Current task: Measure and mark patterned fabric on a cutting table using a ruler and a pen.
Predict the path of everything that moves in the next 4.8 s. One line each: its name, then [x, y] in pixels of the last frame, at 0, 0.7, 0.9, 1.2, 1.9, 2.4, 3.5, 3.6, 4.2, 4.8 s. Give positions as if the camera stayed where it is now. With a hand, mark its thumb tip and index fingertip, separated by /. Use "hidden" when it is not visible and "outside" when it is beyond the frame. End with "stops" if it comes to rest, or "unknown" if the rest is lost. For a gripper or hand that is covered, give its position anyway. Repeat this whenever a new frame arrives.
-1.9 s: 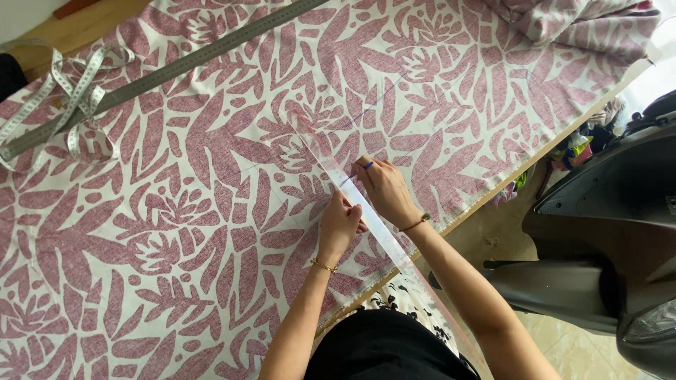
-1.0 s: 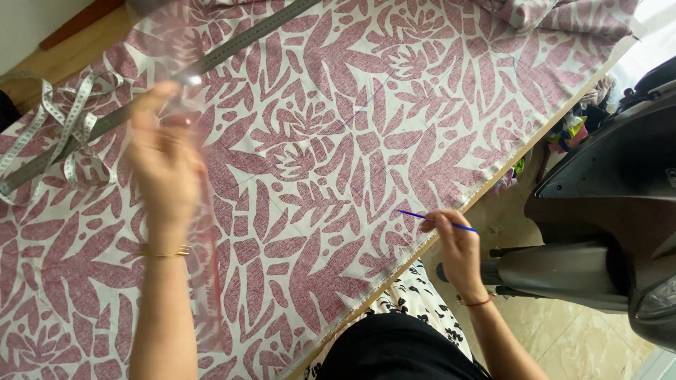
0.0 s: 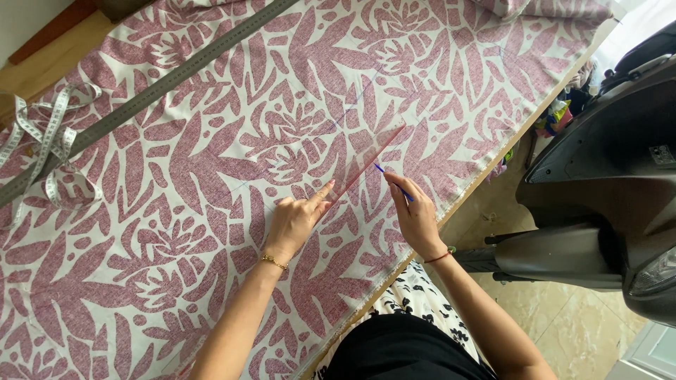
clear plastic ruler with red edge: [287, 228] [289, 233] [288, 232] [289, 231] [287, 216] [213, 198] [319, 234] [319, 235] [321, 231] [317, 229]
thin blue pen: [394, 183] [384, 187] [367, 205] [403, 163] [403, 220] [499, 135] [471, 91] [470, 93] [444, 107] [424, 128]
left hand: [328, 205]/[332, 183] [331, 204]/[334, 183] [331, 204]/[334, 183] [331, 203]/[335, 183] [315, 186]/[313, 169] [151, 210]/[159, 206] [306, 246]/[296, 253] [306, 246]/[296, 253] [309, 241]/[301, 248] [308, 240]/[300, 247]
right hand: [392, 187]/[387, 175] [380, 191]/[376, 181] [363, 207]/[359, 197] [402, 162]/[394, 162] [406, 223]/[392, 219] [513, 133]/[489, 134] [481, 81]/[459, 96] [479, 81]/[458, 96] [448, 99]/[439, 112] [427, 120]/[425, 129]

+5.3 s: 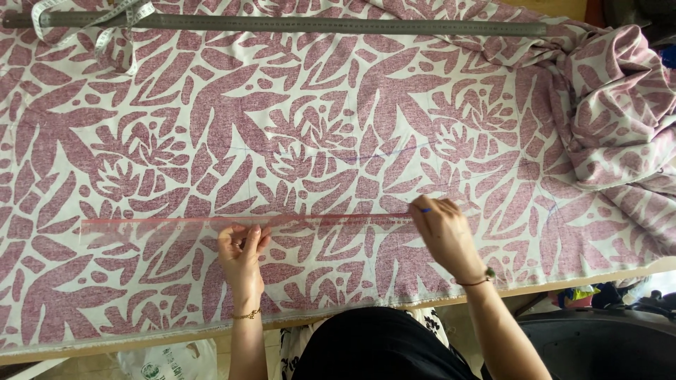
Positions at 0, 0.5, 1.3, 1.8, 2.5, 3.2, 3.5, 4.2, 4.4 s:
clear plastic ruler with red edge: [268, 227] [269, 228] [270, 236] [236, 264] [237, 254] stops
thin blue pen: [421, 210] [464, 212] [436, 210] [383, 223] [367, 221] [348, 226] [375, 218] [345, 229] [376, 225]
left hand: [255, 230]/[245, 229] [252, 233]/[243, 231] [242, 242]/[234, 242] [216, 271]/[206, 272] [219, 261]/[208, 262] stops
right hand: [415, 208]/[417, 213] [468, 204]/[460, 211] [431, 206]/[426, 212] [386, 218]/[382, 220] [369, 218]/[365, 219] [347, 228]/[347, 226] [377, 216]/[373, 215] [346, 230]/[346, 229] [373, 222]/[372, 225]

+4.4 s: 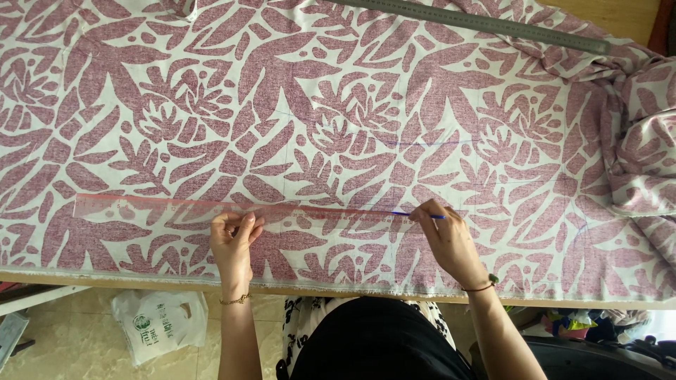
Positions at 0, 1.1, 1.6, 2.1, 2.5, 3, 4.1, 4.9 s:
clear plastic ruler with red edge: [268, 215] [274, 215] [249, 205] [246, 203] [242, 202] [240, 202] [240, 210] [239, 208]
thin blue pen: [418, 215] [418, 231] [395, 220] [347, 204] [314, 199] [393, 214] [383, 199] [345, 194]
left hand: [250, 216]/[240, 216] [247, 216]/[239, 217] [225, 203]/[218, 203] [224, 200]/[218, 202] [224, 200]/[219, 204] [223, 201]/[217, 206] [215, 213]/[208, 215] [217, 213]/[211, 215]
right hand: [416, 212]/[413, 215] [416, 229]/[413, 226] [394, 217]/[392, 214] [351, 202]/[345, 199] [314, 198]/[310, 196] [388, 212]/[390, 214] [383, 196]/[380, 197] [347, 190]/[344, 189]

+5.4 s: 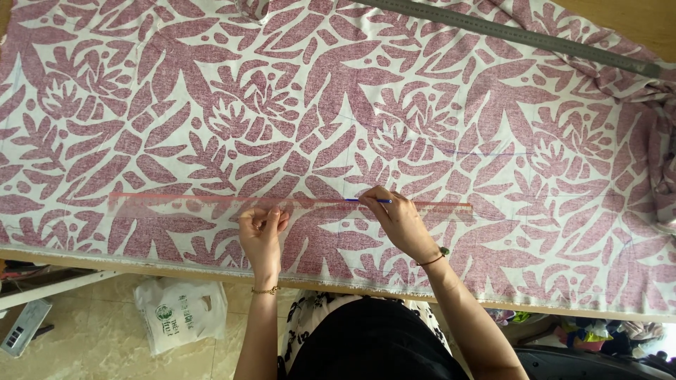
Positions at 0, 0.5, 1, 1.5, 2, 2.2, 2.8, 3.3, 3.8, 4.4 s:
clear plastic ruler with red edge: [294, 208] [293, 207] [293, 208] [295, 207] [311, 227] [341, 225] [410, 237] [411, 236] [406, 235] [363, 205]
thin blue pen: [369, 201] [443, 203] [370, 198] [418, 201] [498, 233] [481, 248] [453, 237] [449, 227] [449, 248] [523, 276]
left hand: [274, 211]/[268, 213] [275, 210]/[267, 212] [276, 210]/[268, 213] [276, 210]/[268, 212] [277, 218]/[273, 216] [315, 206]/[320, 205] [412, 199]/[403, 192] [415, 198]/[406, 191] [414, 197]/[405, 192] [341, 196]/[342, 192]
right hand: [369, 200]/[367, 200] [444, 199]/[439, 200] [374, 196]/[370, 196] [418, 200]/[417, 203] [505, 229]/[494, 226] [490, 246]/[480, 240] [452, 238]/[451, 229] [449, 228]/[449, 220] [447, 243]/[445, 241] [526, 277]/[519, 266]

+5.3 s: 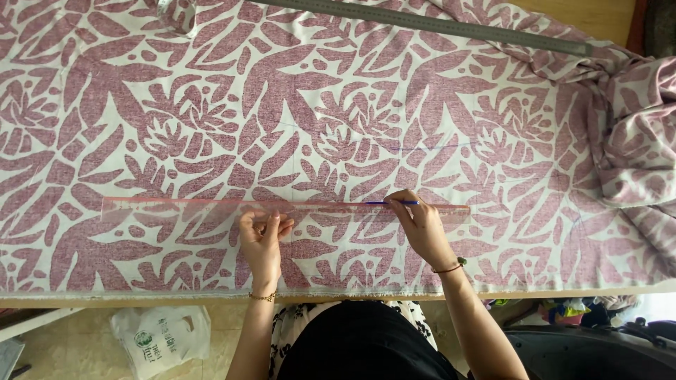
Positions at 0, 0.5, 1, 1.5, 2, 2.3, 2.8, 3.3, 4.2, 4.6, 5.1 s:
clear plastic ruler with red edge: [289, 212] [283, 207] [278, 206] [274, 216] [273, 217] [272, 217] [271, 217] [292, 226] [476, 142] [542, 201] [501, 276]
thin blue pen: [392, 203] [435, 205] [434, 205] [423, 213] [390, 214] [394, 217] [403, 214] [484, 237] [412, 324] [448, 344] [453, 358]
left hand: [274, 214]/[269, 216] [270, 212]/[263, 215] [267, 212]/[261, 214] [257, 225]/[251, 226] [256, 222]/[250, 223] [256, 222]/[250, 223] [257, 223]/[251, 223] [257, 232]/[252, 231] [407, 241]/[419, 245] [426, 208]/[438, 202] [405, 251]/[427, 246]
right hand: [394, 203]/[392, 200] [435, 205]/[434, 204] [432, 206]/[430, 207] [428, 212]/[422, 211] [391, 213]/[390, 210] [398, 219]/[396, 217] [408, 216]/[405, 215] [475, 232]/[465, 225] [404, 316]/[426, 294] [445, 336]/[451, 321] [453, 352]/[458, 338]

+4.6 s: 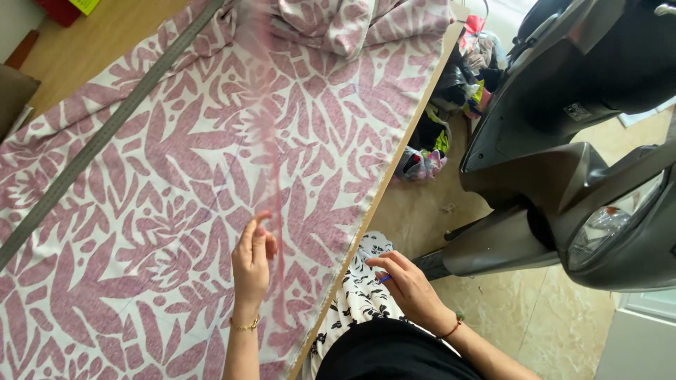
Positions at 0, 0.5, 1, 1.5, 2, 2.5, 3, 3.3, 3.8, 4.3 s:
clear plastic ruler with red edge: [264, 158] [339, 207] [324, 230] [312, 243] stops
thin blue pen: [384, 279] [408, 273] [385, 323] [383, 372] [381, 378] [385, 376] [380, 378] outside [376, 375] [373, 376]
left hand: [261, 230]/[267, 213] [307, 257]/[311, 235] [304, 258]/[308, 236] [309, 263]/[318, 238] [310, 264]/[318, 238] [315, 259]/[322, 235] [314, 258]/[323, 235] [293, 251]/[298, 230] [234, 275]/[231, 262] [317, 301]/[320, 264]
right hand: [378, 276]/[368, 263] [403, 270]/[394, 258] [382, 321]/[375, 307] [379, 363]/[376, 349] [376, 370]/[373, 355] [379, 367]/[375, 354] [374, 370]/[370, 357] [372, 373]/[367, 359] stops

